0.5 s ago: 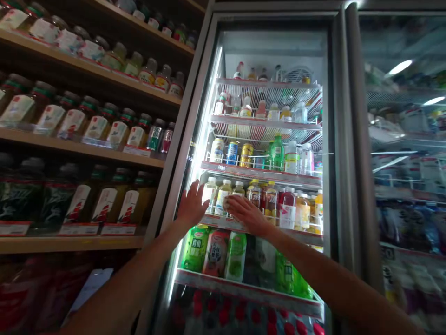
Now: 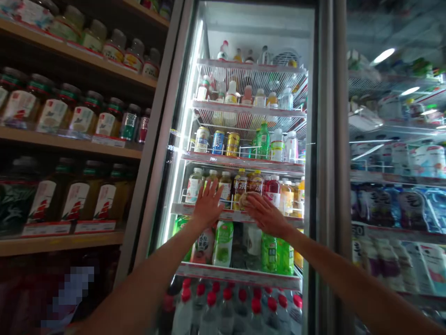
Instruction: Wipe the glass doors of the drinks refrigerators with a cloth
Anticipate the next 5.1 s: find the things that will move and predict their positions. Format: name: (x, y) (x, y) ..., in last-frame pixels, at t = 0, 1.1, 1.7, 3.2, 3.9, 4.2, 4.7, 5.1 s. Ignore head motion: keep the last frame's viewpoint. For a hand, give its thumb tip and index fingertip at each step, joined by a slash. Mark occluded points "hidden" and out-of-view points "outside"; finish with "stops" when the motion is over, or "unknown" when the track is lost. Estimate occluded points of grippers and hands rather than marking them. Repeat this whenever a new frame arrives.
small crumpled pale cloth: (244, 200) (300, 180) (302, 195) (240, 219) (255, 199) (272, 232) (289, 229) (255, 236)
left hand: (222, 202)/(222, 185) (226, 212)/(224, 194) (225, 219)/(224, 201) (219, 233)/(221, 216) (216, 239)/(219, 220) stops
right hand: (256, 210)/(244, 201) (298, 199)/(293, 184) (301, 215)/(298, 199) (251, 229)/(239, 218) (259, 221)/(252, 208) (281, 240)/(271, 228) (294, 242)/(287, 229) (264, 245)/(254, 233)

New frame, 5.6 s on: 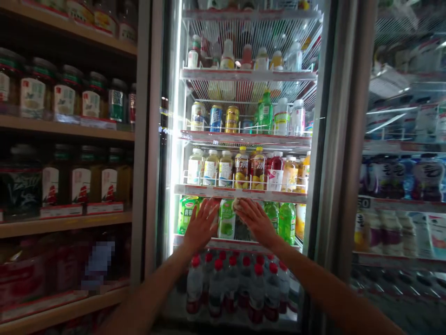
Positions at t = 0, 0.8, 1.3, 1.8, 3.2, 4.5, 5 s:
small crumpled pale cloth: (237, 204) (212, 205) (198, 195) (179, 184) (231, 188) (300, 204) (285, 238)
left hand: (214, 221)/(219, 205) (188, 225)/(193, 209) (176, 224)/(178, 207) (163, 225)/(163, 209) (210, 210)/(213, 192) (245, 224)/(250, 207) (250, 237)/(255, 219)
right hand: (246, 218)/(234, 208) (224, 215)/(210, 207) (208, 211)/(195, 201) (189, 203)/(175, 193) (239, 208)/(229, 196) (300, 218)/(294, 203) (294, 248)/(282, 233)

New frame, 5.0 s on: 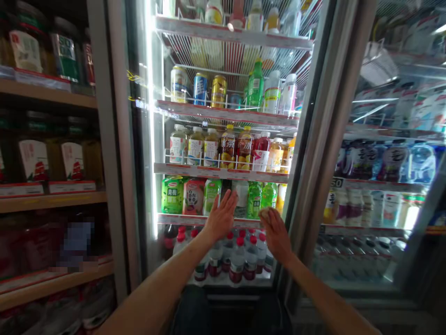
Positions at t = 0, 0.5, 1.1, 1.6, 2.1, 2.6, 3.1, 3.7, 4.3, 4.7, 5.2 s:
small crumpled pale cloth: (265, 215) (241, 213) (226, 184) (214, 199) (212, 194) (230, 192) (224, 192) (201, 183) (201, 177) (214, 176) (200, 169)
left hand: (232, 215)/(238, 198) (222, 222)/(227, 207) (209, 223)/(213, 207) (213, 207)/(213, 191) (212, 199)/(210, 188) (225, 199)/(229, 187) (219, 199)/(221, 185) (199, 188)/(196, 174) (201, 183)/(199, 169) (211, 184)/(214, 172) (198, 177)/(200, 163)
right hand: (272, 223)/(262, 210) (250, 221)/(239, 210) (232, 206)/(223, 192) (225, 221)/(213, 211) (251, 194)/(248, 183) stops

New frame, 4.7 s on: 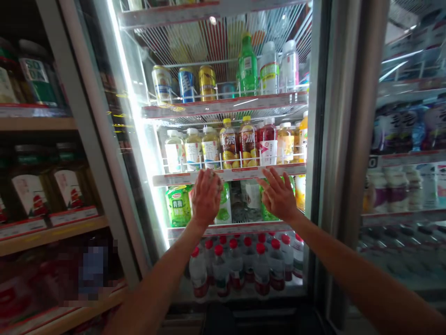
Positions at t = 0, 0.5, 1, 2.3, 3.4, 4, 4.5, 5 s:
small crumpled pale cloth: (216, 181) (199, 175) (233, 175) (182, 178) (150, 196) (180, 182) (186, 175) (198, 168)
left hand: (214, 191)/(215, 176) (199, 184)/(197, 169) (226, 183)/(231, 168) (194, 188)/(189, 174) (170, 201)/(160, 189) (192, 190)/(184, 175) (199, 184)/(194, 170) (207, 178)/(203, 162)

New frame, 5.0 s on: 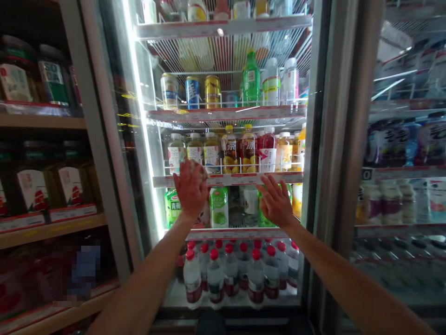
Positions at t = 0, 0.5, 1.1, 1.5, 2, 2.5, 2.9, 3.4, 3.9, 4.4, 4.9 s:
small crumpled pale cloth: (199, 171) (211, 174) (178, 168) (197, 174) (209, 179) (215, 182) (232, 185) (222, 187) (214, 185) (210, 185) (217, 180)
left hand: (207, 181)/(204, 166) (217, 183)/(217, 168) (192, 176)/(184, 161) (201, 184)/(201, 171) (209, 190)/(211, 177) (214, 193)/(216, 180) (229, 195)/(232, 182) (219, 196)/(221, 183) (211, 197)/(212, 184) (212, 196)/(210, 183) (217, 187)/(205, 168)
right hand: (262, 198)/(255, 185) (262, 198)/(255, 185) (262, 198)/(255, 185) (263, 198)/(255, 186) (262, 198)/(256, 187) (262, 198)/(255, 187) (262, 198)/(256, 187) (262, 199)/(256, 187) (263, 198)/(255, 187) (263, 198)/(255, 187) (252, 198)/(244, 181)

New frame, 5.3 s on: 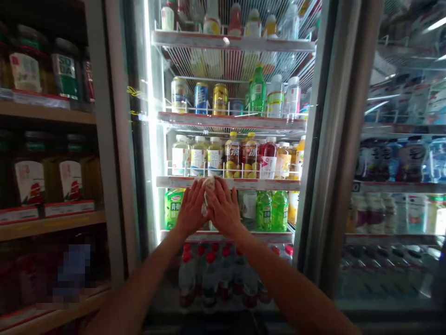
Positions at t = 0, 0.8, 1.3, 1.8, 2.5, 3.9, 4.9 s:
small crumpled pale cloth: (208, 187) (278, 186) (276, 188) (271, 196) (284, 200) (303, 213) (280, 217)
left hand: (211, 209)/(203, 186) (211, 208)/(202, 187) (212, 206)/(201, 188) (212, 205)/(202, 188) (213, 207)/(204, 190) (221, 223)/(213, 206) unknown
right hand: (208, 206)/(205, 188) (271, 200)/(271, 186) (270, 203)/(271, 188) (267, 209)/(267, 195) (272, 213)/(277, 197) (290, 223)/(293, 207) (272, 231)/(273, 217)

